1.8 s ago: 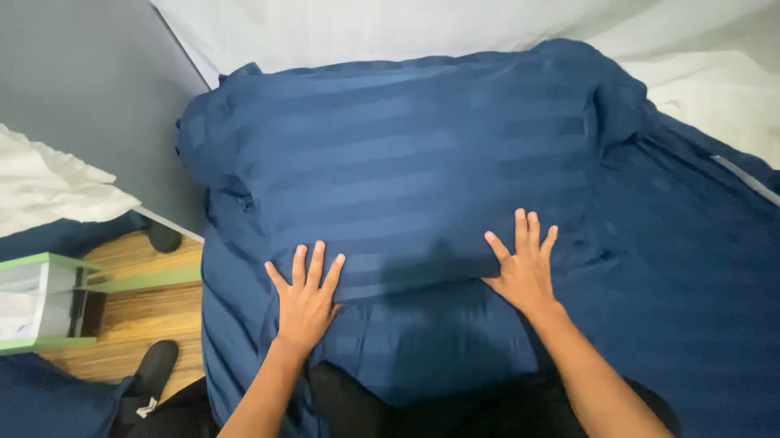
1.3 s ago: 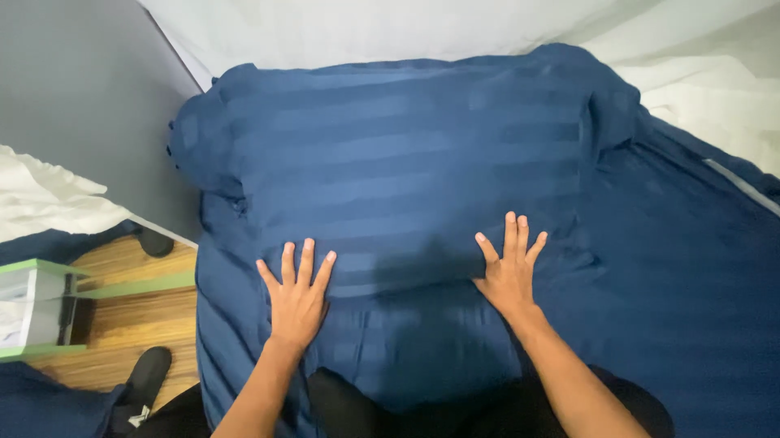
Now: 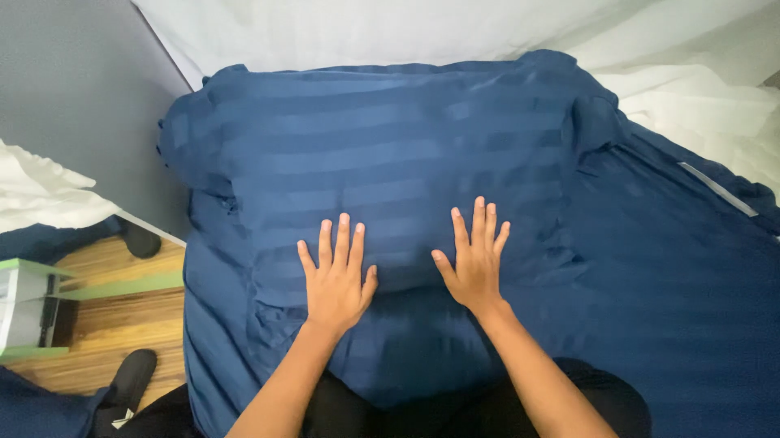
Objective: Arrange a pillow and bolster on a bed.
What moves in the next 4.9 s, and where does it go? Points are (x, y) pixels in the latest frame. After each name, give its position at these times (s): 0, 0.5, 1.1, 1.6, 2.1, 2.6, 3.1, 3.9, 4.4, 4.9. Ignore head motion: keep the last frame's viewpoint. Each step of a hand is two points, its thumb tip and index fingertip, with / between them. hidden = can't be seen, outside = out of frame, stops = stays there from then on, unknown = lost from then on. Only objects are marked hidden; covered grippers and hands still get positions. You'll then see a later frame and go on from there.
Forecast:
left hand: (373, 269)/(359, 225) (374, 276)/(359, 229) (375, 259)/(355, 209) (359, 219)/(356, 165) (356, 205)/(351, 148) (343, 175)/(319, 112) (323, 164)/(296, 104) (344, 149)/(321, 87) (333, 151)/(305, 91) (333, 134)/(304, 70)
right hand: (434, 251)/(457, 211) (438, 251)/(457, 211) (433, 239)/(455, 197) (427, 230)/(448, 189) (370, 178)/(384, 130) (388, 143)/(410, 97) (494, 125)/(518, 99) (461, 98)/(473, 80) (508, 97)/(528, 87) (336, 93)/(335, 62)

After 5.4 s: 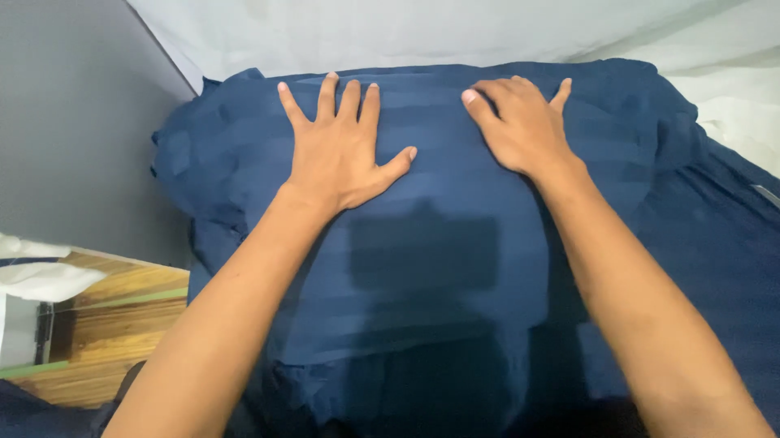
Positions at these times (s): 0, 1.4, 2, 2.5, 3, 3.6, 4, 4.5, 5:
navy blue striped pillow: (441, 198) (441, 198) (441, 198) (441, 198) (464, 192) (467, 184) (468, 185) (479, 185) (471, 188)
left hand: (407, 152)/(366, 86) (431, 190)/(399, 123) (473, 290)/(443, 193) (500, 309)/(499, 225) (560, 288)/(583, 222) (601, 270)/(625, 210) (596, 242)/(619, 207) (638, 270)/(637, 208) (613, 234)/(607, 188)
right hand: (466, 97)/(477, 84) (467, 162)/(478, 113) (461, 276)/(488, 200) (525, 309)/(553, 239) (565, 287)/(612, 232) (609, 257)/(649, 214) (611, 269)/(650, 219) (621, 261)/(658, 220) (596, 240)/(625, 216)

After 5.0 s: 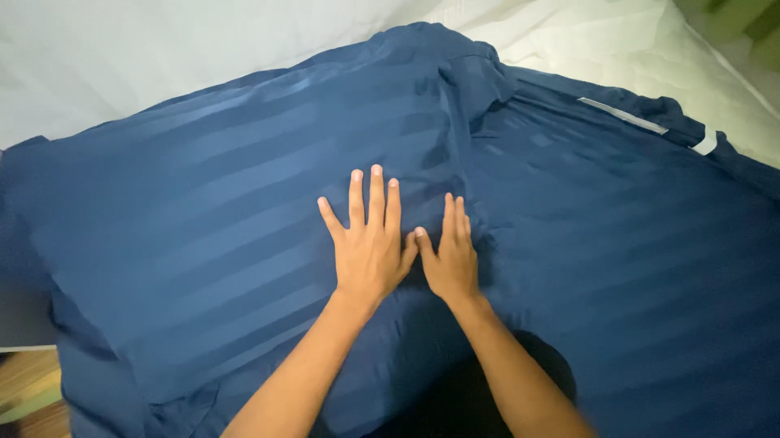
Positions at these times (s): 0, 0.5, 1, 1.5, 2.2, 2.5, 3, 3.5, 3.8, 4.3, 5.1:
left hand: (416, 231)/(392, 180) (409, 228)/(412, 199) (409, 229)/(409, 223) (410, 235)/(399, 192) (380, 239)/(357, 183) (307, 256)/(261, 203) (253, 287)/(197, 235) (243, 288)/(184, 237) (218, 292)/(156, 241) (202, 296)/(146, 248) (245, 367)/(179, 297)
right hand: (419, 231)/(448, 195) (423, 228)/(431, 205) (431, 221)/(438, 223) (443, 215)/(452, 198) (438, 210)/(458, 177) (397, 232)/(419, 183) (336, 233)/(348, 179) (373, 223)/(400, 179) (225, 279)/(218, 218) (222, 267)/(215, 209) (265, 351)/(251, 291)

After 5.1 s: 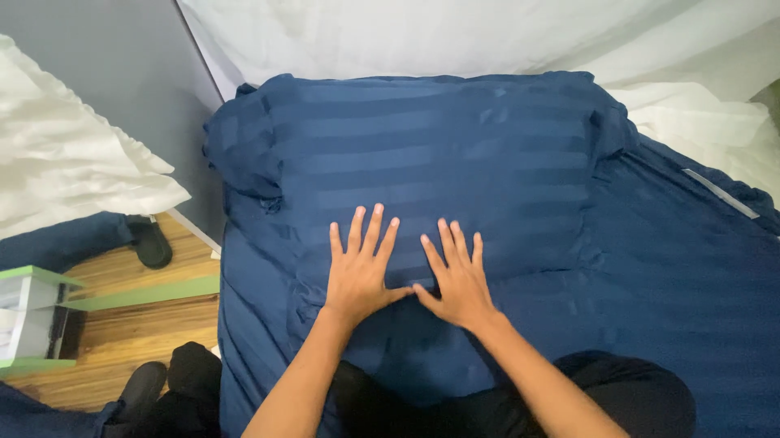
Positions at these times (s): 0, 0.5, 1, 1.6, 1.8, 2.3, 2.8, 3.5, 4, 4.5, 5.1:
left hand: (411, 291)/(395, 220) (384, 300)/(387, 250) (372, 289)/(382, 251) (364, 283)/(379, 252) (369, 307)/(376, 257) (341, 282)/(344, 248) (346, 312)/(339, 248) (330, 305)/(323, 247) (311, 281)/(303, 240) (343, 293)/(311, 237) (397, 252)/(379, 205)
right hand: (417, 288)/(426, 237) (427, 296)/(429, 258) (407, 295)/(399, 258) (406, 289)/(396, 257) (411, 286)/(399, 255) (367, 295)/(351, 254) (370, 290)/(355, 252) (356, 299)/(347, 249) (339, 294)/(328, 246) (345, 301)/(341, 251) (441, 247)/(460, 199)

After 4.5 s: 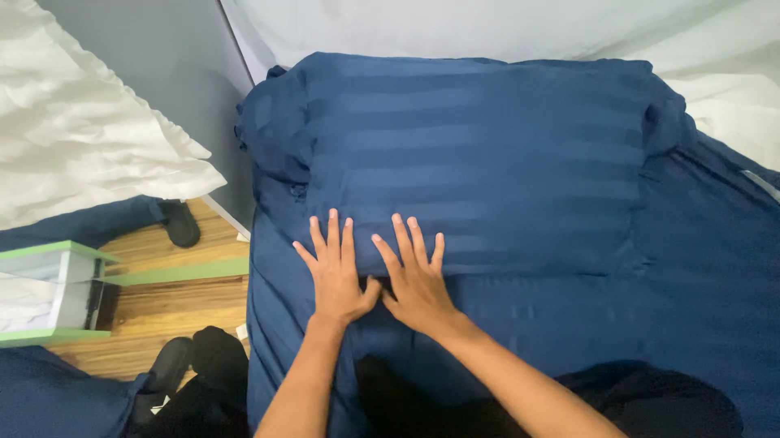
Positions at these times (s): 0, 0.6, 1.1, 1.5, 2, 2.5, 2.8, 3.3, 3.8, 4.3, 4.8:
left hand: (376, 279)/(347, 221) (433, 240)/(418, 191) (450, 258)/(429, 199) (451, 270)/(467, 211) (445, 271)/(466, 224) (472, 275)/(471, 220) (465, 238)/(454, 188) (453, 232)/(441, 189) (499, 239)/(495, 193) (505, 274)/(516, 204) (516, 261)/(530, 199)
right hand: (378, 286)/(377, 236) (480, 238)/(504, 188) (472, 251)/(506, 197) (478, 265)/(493, 206) (482, 271)/(489, 218) (482, 271)/(494, 214) (509, 235)/(540, 191) (507, 229)/(540, 189) (503, 235)/(547, 189) (517, 266)/(567, 186) (518, 265)/(565, 191)

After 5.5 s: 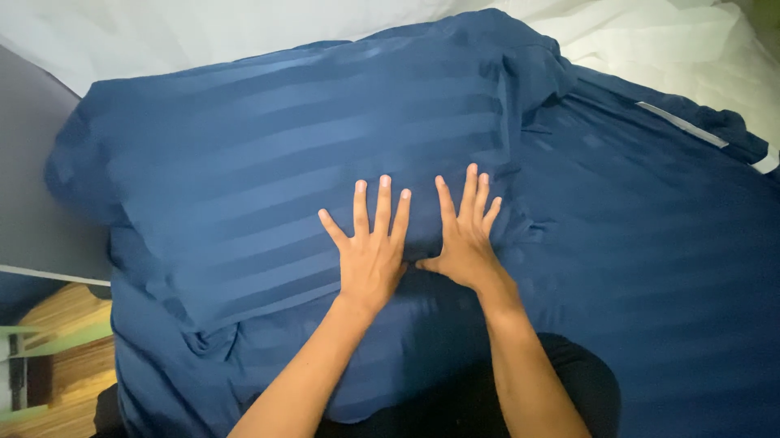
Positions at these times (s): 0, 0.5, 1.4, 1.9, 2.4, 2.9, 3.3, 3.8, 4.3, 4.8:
navy blue striped pillow: (319, 165) (320, 163) (326, 167) (326, 172) (316, 174) (294, 176) (288, 173) stops
left hand: (399, 252)/(407, 191) (395, 240)/(411, 193) (376, 282)/(358, 203) (364, 285)/(353, 212) (324, 295)/(315, 222) (288, 311)/(264, 240) (276, 309)/(255, 245) (281, 310)/(260, 250) (281, 298)/(263, 245) (292, 308)/(257, 243)
right hand: (418, 268)/(442, 178) (420, 262)/(446, 178) (386, 278)/(387, 195) (384, 277)/(384, 198) (366, 281)/(366, 208) (335, 293)/(323, 226) (331, 288)/(312, 231) (330, 292)/(316, 239) (335, 288)/(317, 237) (312, 298)/(284, 243)

